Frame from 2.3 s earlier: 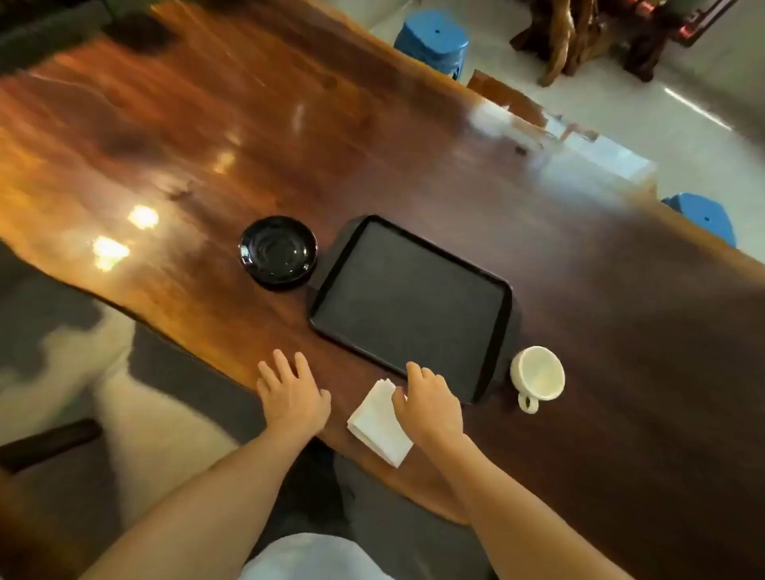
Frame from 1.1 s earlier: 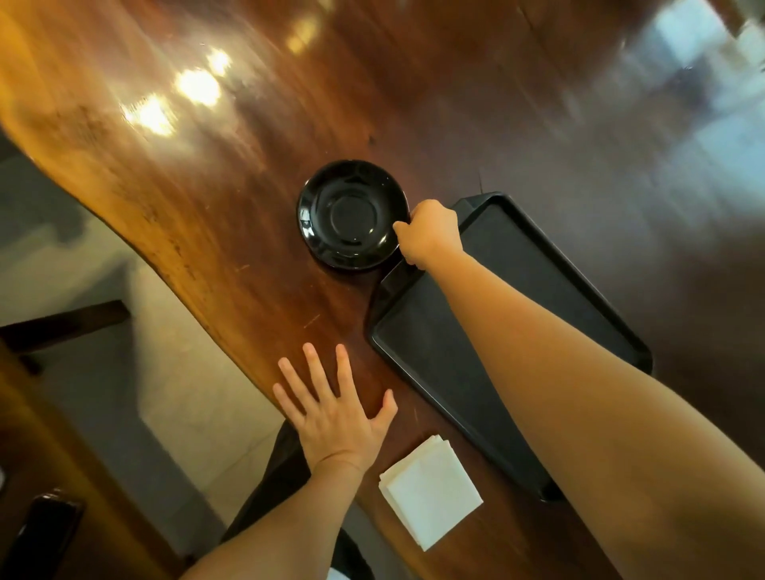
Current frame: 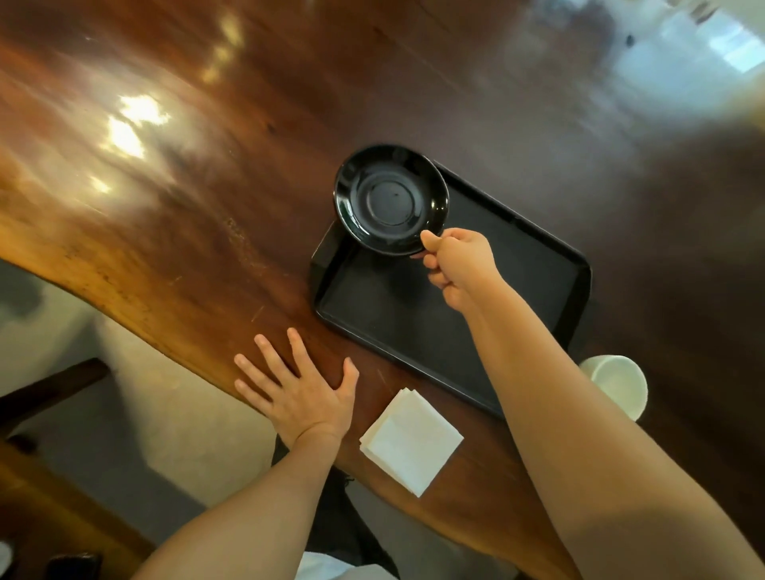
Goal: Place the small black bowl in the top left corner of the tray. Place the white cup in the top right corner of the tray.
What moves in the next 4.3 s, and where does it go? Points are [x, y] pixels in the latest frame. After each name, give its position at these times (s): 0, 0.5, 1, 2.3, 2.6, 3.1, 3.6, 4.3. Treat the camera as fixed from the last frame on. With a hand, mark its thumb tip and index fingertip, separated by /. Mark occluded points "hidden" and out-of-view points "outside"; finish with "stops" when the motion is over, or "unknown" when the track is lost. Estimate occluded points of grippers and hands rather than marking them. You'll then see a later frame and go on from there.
small black bowl: [391, 200] [428, 212] stops
white cup: [616, 386] [616, 386] [616, 386] [615, 391] [613, 389] [622, 387] [611, 322] [558, 277]
right hand: [426, 240]/[429, 247] [447, 254]/[442, 258] [443, 251]/[444, 252] [606, 414]/[604, 420] [602, 408]/[595, 414] [615, 404]/[606, 408] [600, 346]/[598, 349] [549, 297]/[548, 304]

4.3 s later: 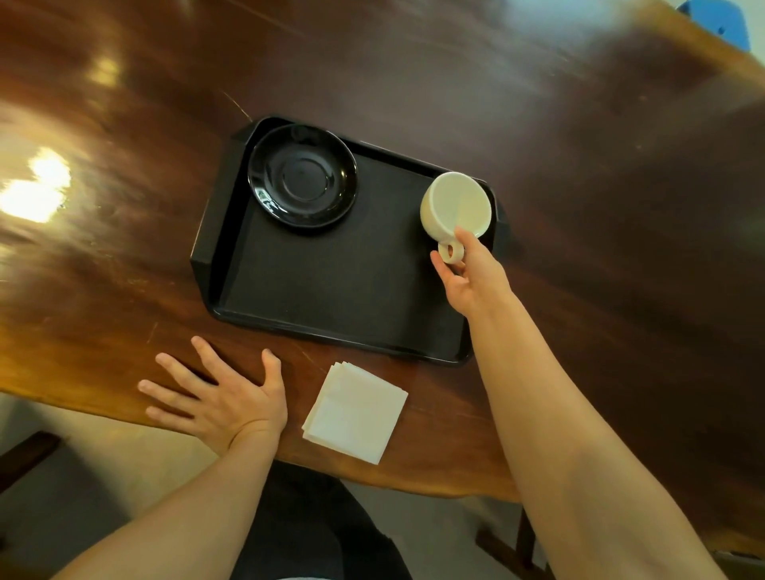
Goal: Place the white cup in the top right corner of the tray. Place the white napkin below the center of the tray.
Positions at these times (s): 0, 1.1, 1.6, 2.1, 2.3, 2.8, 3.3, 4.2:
folded white napkin: [355, 413] [355, 413] [355, 413] [345, 424] [346, 419] [362, 307] [358, 296] [353, 300]
right hand: [450, 230]/[456, 239] [440, 271]/[437, 277] [367, 406]/[380, 369] [371, 417]/[371, 413] [372, 416]/[367, 404] [382, 328]/[381, 302] [377, 310]/[384, 302] [431, 240]/[424, 250]

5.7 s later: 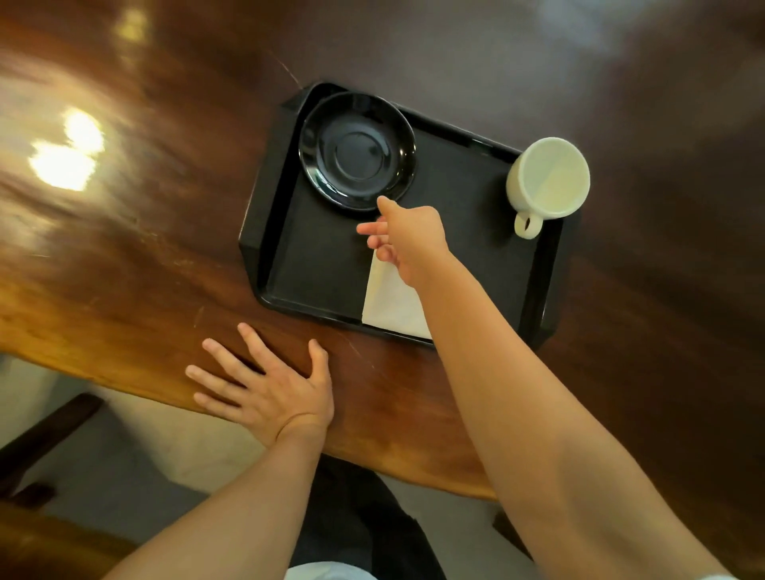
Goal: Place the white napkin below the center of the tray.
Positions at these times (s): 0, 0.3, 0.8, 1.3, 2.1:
folded white napkin: [402, 297] [402, 297] [402, 297] [395, 286] [414, 269]
right hand: [382, 206]/[378, 225] [387, 198]/[378, 207] [422, 198]/[417, 207] [432, 272]/[435, 261] [455, 289]/[464, 278]

